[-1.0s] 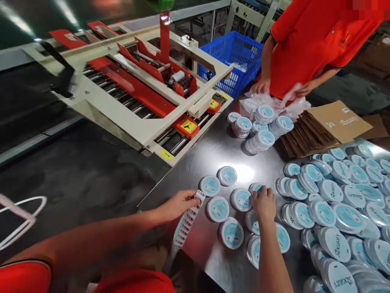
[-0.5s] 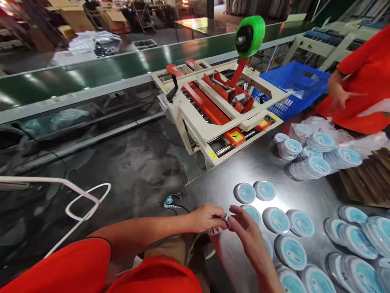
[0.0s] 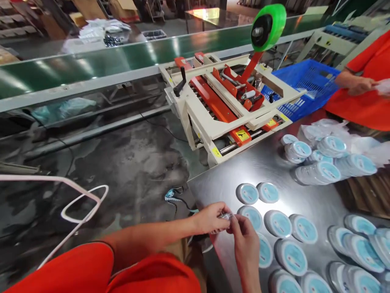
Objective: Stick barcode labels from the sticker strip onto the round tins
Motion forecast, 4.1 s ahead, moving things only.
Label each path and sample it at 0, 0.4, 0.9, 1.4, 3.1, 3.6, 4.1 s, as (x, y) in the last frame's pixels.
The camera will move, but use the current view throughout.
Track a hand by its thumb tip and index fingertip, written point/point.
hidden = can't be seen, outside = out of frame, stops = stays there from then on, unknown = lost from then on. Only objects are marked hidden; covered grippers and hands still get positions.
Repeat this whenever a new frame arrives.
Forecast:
barcode sticker strip: (221, 224) (226, 210) (221, 210) (209, 213) (225, 207) (222, 210) (223, 211)
small barcode label: hidden hidden hidden hidden (276, 195) (266, 191) (266, 190)
left hand: (232, 226)/(230, 217) (233, 206)/(230, 210) (236, 208)/(232, 208) (239, 205)/(237, 209) (255, 203)/(250, 202) (258, 200)/(255, 203) (257, 200)/(255, 202)
right hand: (232, 216)/(230, 219) (237, 205)/(235, 211) (253, 198)/(252, 206) (250, 195)/(253, 202) (277, 192)/(276, 200) (270, 190)/(269, 198) (269, 191)/(269, 198)

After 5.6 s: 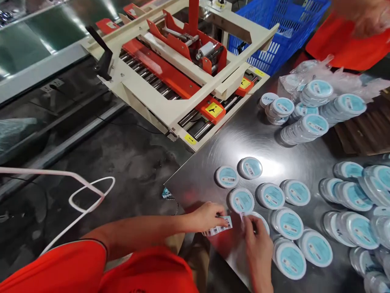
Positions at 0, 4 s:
barcode sticker strip: (218, 227) (94, 236)
left hand: (227, 224)/(222, 224) (86, 247)/(120, 218)
right hand: (245, 216)/(243, 222) (84, 248)/(108, 230)

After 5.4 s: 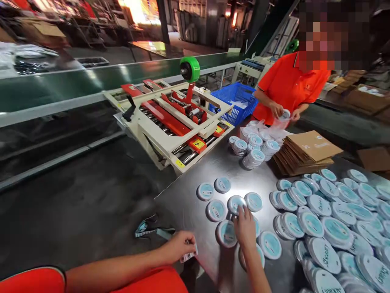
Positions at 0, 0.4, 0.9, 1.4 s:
barcode sticker strip: (188, 253) (205, 235) (189, 215) (188, 214)
left hand: (194, 250)/(193, 250) (210, 233)/(208, 233) (203, 200)/(201, 201) (200, 206)/(198, 207)
right hand: (236, 218)/(235, 208) (229, 205)/(230, 197) (221, 188)/(217, 182) (202, 206)/(201, 210)

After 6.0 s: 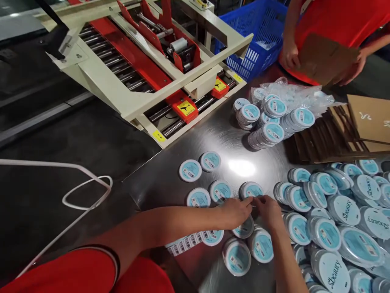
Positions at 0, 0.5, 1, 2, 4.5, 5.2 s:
barcode sticker strip: (189, 242) (190, 245) (212, 258) hidden hidden (189, 264)
left hand: (239, 218)/(250, 214) (239, 221)/(234, 226) (222, 257)/(218, 252) unknown
right hand: (254, 196)/(256, 202) (238, 227)/(237, 229) unknown

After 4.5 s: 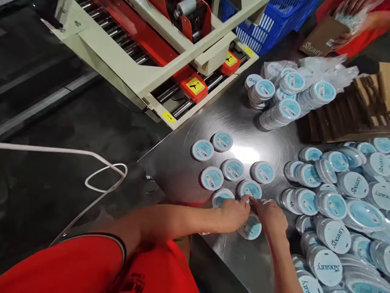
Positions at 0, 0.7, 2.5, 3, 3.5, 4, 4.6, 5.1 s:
barcode sticker strip: hidden (208, 228) hidden hidden (218, 236) (228, 253) hidden hidden
small barcode label: hidden hidden hidden hidden hidden (242, 262) (261, 242) (247, 234)
left hand: (238, 218)/(247, 208) (217, 234)/(219, 215) (206, 223)/(211, 222) (207, 223)/(215, 219) (230, 233)/(221, 229) (239, 253)/(232, 245) (237, 253)/(237, 254) (232, 244)/(231, 241)
right hand: (254, 196)/(261, 205) (220, 225)/(218, 229) (222, 205)/(224, 210) (226, 205)/(232, 213) (237, 243)/(235, 234) (242, 257)/(238, 251) (262, 233)/(259, 233) (250, 229)/(248, 233)

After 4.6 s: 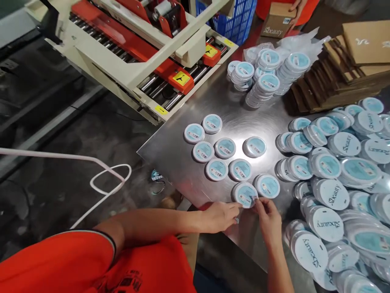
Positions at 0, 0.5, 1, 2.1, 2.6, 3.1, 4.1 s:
small barcode label: (252, 200) (241, 198) (239, 195) (239, 194) (239, 194) hidden hidden
left hand: (236, 221)/(236, 223) (231, 216)/(231, 214) (228, 215)/(228, 213) (223, 212)/(233, 210) (235, 206)/(232, 206) (244, 211)/(242, 203) (249, 200)/(253, 200)
right hand: (257, 199)/(256, 201) (246, 198)/(246, 204) (244, 198)/(244, 204) (263, 188)/(275, 177) (258, 192)/(268, 182) (249, 205)/(245, 210) (269, 189)/(267, 195)

